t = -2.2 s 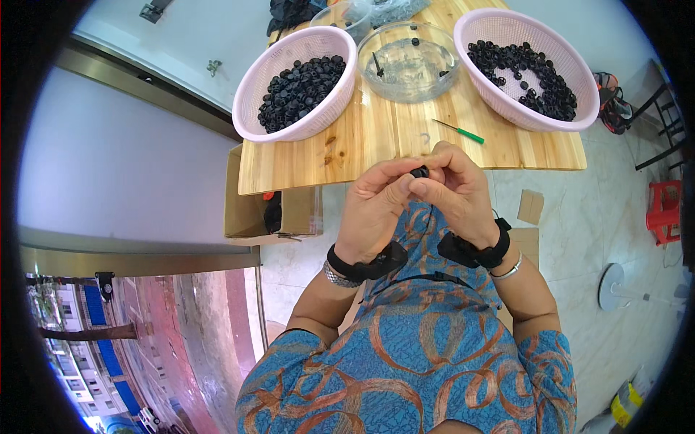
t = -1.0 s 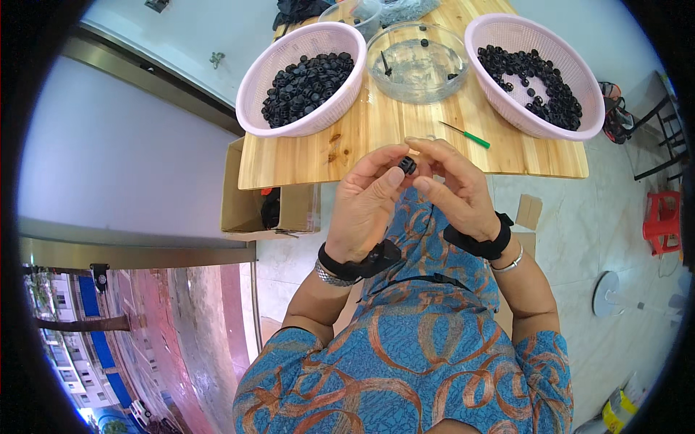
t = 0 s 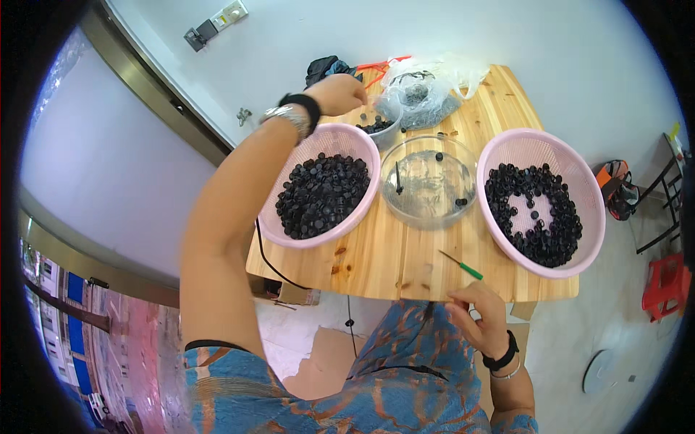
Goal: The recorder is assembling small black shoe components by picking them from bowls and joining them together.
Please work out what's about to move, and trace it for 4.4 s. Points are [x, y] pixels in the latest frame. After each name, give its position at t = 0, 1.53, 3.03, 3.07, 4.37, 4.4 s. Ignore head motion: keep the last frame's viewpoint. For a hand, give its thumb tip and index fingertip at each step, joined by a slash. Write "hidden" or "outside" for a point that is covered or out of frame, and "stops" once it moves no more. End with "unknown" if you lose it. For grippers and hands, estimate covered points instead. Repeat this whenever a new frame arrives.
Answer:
small black plug with hole: hidden hidden [334, 251] [336, 252] [366, 255] [367, 255]
left hand: [358, 105]/[358, 104] [382, 117]/[380, 113] [326, 257]/[333, 241] [326, 258]/[333, 242] [354, 262]/[363, 246] [356, 262]/[364, 247]
right hand: [449, 308]/[454, 297] [462, 294]/[465, 283] [426, 181]/[429, 176] [425, 185]/[429, 180] [411, 192]/[403, 188] [410, 200]/[402, 196]

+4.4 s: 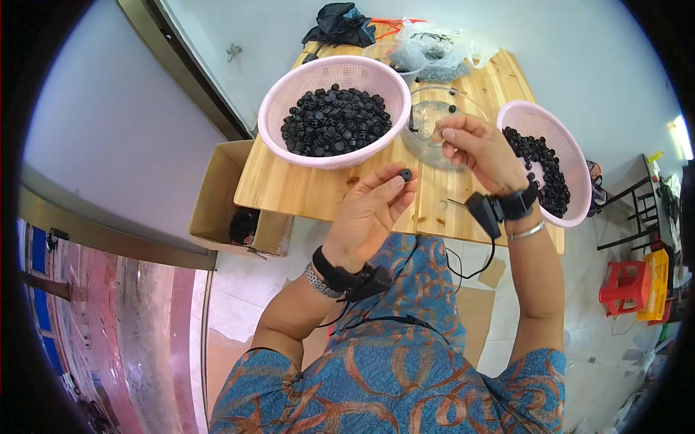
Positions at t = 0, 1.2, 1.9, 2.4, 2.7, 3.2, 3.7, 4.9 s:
small black plug with hole: [405, 175] [422, 178] [422, 172] [444, 191] [457, 201] [469, 209] [458, 202] [456, 208]
tiny metal spring: [437, 133] [450, 109] [453, 141] [455, 191] [462, 199] [460, 200] [459, 200] [457, 206]
left hand: [394, 181]/[402, 167] [410, 183]/[419, 172] [410, 177]/[421, 165] [432, 196]/[442, 181] [443, 205]/[452, 191] [456, 215]/[463, 199] [448, 206]/[456, 194] [447, 210]/[456, 200]
right hand: [448, 130]/[438, 126] [456, 114]/[454, 110] [463, 143]/[458, 134] [464, 190]/[461, 181] [472, 202]/[470, 194] [479, 217]/[482, 209] [561, 178]/[557, 172] [529, 183]/[531, 181]

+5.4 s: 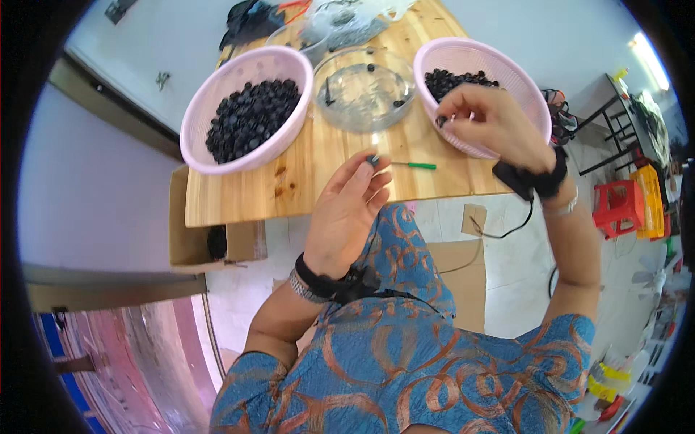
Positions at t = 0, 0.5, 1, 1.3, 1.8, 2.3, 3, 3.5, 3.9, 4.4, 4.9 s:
small black plug with hole: [372, 162] [387, 186] [401, 216] [419, 209] [441, 198] [440, 206] [443, 204] [440, 205] [424, 209] stops
tiny metal spring: [374, 159] [387, 184] [402, 215] [420, 206] [441, 195] [441, 206] [445, 203] [439, 205] [422, 209] stops
black round hollow cap: [441, 120] [391, 197] [398, 227] [397, 224] [402, 225] [401, 218] [399, 209] [401, 203] [409, 211] stops
left hand: [360, 170]/[369, 155] [373, 192]/[384, 177] [382, 213]/[402, 206] [384, 211]/[403, 206] [393, 216]/[403, 210] [416, 222]/[420, 208] [393, 210]/[401, 195] [399, 215]/[398, 192] [407, 224]/[402, 200] [403, 223]/[400, 197] [403, 223]/[405, 200]
right hand: [452, 127]/[448, 118] [400, 205]/[399, 183] [411, 225]/[403, 205] [418, 222]/[418, 205] [449, 204]/[440, 184] [451, 210]/[444, 194] [450, 210]/[443, 196] [446, 212]/[440, 197] [432, 216]/[426, 200] [428, 222]/[423, 204] [428, 224]/[425, 204]

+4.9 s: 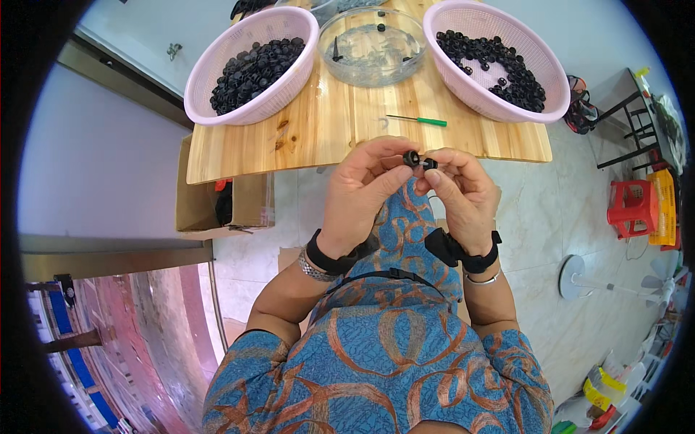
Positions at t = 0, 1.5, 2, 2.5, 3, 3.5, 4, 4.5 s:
small black plug with hole: [430, 165] [420, 175] [420, 177] [423, 179] [427, 180] [422, 180] [425, 194] [424, 202]
black round hollow cap: [410, 158] [412, 171] [413, 172] [417, 176] [420, 177] [419, 177] [422, 194] [422, 202]
left hand: [405, 173]/[409, 148] [400, 181]/[397, 154] [400, 180]/[399, 156] [403, 184]/[406, 162] [405, 184]/[407, 165] [406, 184]/[409, 166] [410, 197]/[411, 179] [409, 196]/[411, 189]
right hand: [434, 177]/[431, 155] [424, 189]/[433, 174] [428, 190]/[433, 175] [431, 195]/[437, 179] [430, 193]/[436, 180] [433, 194]/[437, 180] [430, 212]/[435, 185] [427, 218]/[436, 194]

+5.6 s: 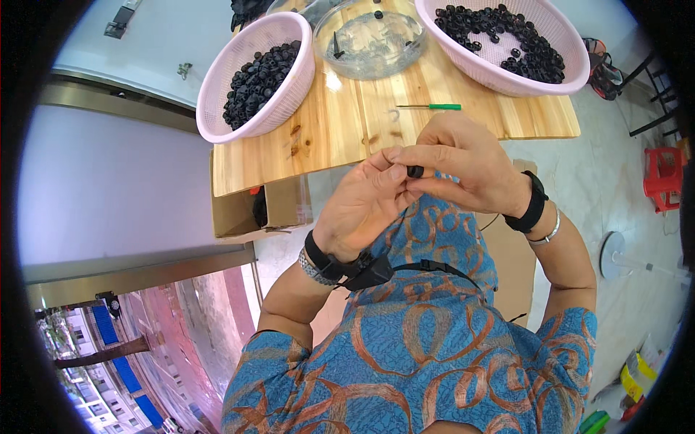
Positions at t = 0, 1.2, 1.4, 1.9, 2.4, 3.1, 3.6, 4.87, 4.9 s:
small black plug with hole: [415, 171] [260, 90] hidden hidden hidden hidden hidden hidden hidden
black round hollow cap: [415, 171] [260, 90] hidden hidden hidden hidden hidden hidden hidden
small black plug with hole: hidden hidden hidden hidden hidden outside [257, 96] [300, 102] [304, 101]
left hand: [402, 163]/[412, 151] [253, 97]/[256, 83] [211, 65]/[212, 47] [296, 13]/[295, 10] [303, 25]/[306, 18] outside [250, 106]/[261, 85] [298, 114]/[303, 90] [302, 113]/[306, 89]
right hand: [421, 187]/[405, 155] [455, 157]/[454, 128] [503, 117]/[505, 89] [528, 77]/[528, 60] [515, 53]/[517, 40] [397, 22]/[399, 18] [381, 58]/[381, 51] [320, 76]/[324, 74] [323, 80]/[326, 78]

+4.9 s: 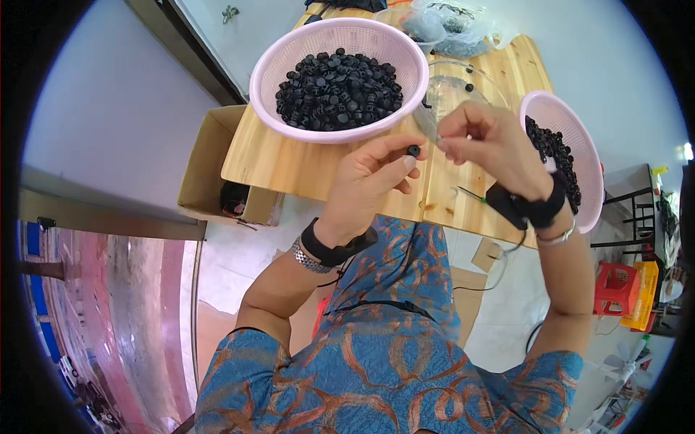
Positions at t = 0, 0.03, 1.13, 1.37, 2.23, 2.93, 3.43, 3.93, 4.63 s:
small black plug with hole: [413, 151] [418, 153] [479, 224] [484, 222] [481, 211] [484, 209] [486, 211] [477, 238] [486, 262]
tiny metal spring: [438, 141] [438, 147] [483, 209] [491, 223] [483, 208] [486, 207] [488, 208] [477, 236] [486, 260]
left hand: [408, 162]/[418, 139] [413, 165]/[422, 141] [474, 231]/[481, 215] [474, 225]/[485, 214] [471, 214]/[480, 201] [474, 210]/[482, 199] [479, 217]/[489, 201] [463, 243]/[477, 223] [475, 273]/[483, 253]
right hand: [449, 143]/[452, 143] [450, 150]/[453, 149] [497, 240]/[503, 231] [503, 237]/[506, 221] [574, 171]/[574, 166] [546, 161]/[546, 152] [495, 234]/[507, 203] [476, 251]/[487, 238] [488, 270]/[493, 254]

